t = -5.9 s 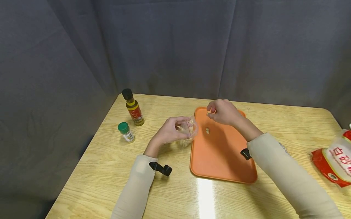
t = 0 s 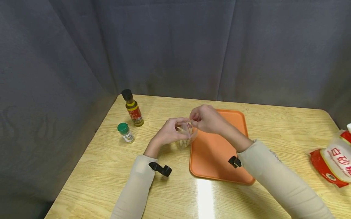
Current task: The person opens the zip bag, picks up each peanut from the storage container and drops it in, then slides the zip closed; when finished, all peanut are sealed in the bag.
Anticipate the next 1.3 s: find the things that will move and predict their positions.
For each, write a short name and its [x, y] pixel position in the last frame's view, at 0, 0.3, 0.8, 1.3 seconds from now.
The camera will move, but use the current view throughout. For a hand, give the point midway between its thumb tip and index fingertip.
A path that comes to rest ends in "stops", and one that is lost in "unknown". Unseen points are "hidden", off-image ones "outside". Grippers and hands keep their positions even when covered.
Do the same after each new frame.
right hand: [191, 122] [190, 123] [190, 121] [200, 110]

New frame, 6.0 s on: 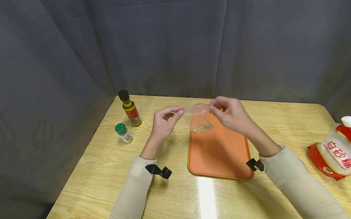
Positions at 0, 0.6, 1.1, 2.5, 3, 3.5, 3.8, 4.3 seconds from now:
small clear zip bag: [199, 117] [196, 122] [194, 126] [195, 126] [198, 128] [197, 127] [195, 125] [191, 124]
left hand: [183, 111] [186, 112] [188, 115] [189, 115] [190, 115] [189, 115] stops
right hand: [208, 110] [206, 113] [191, 116] [198, 116] [203, 115] [205, 115] [206, 119] [192, 115]

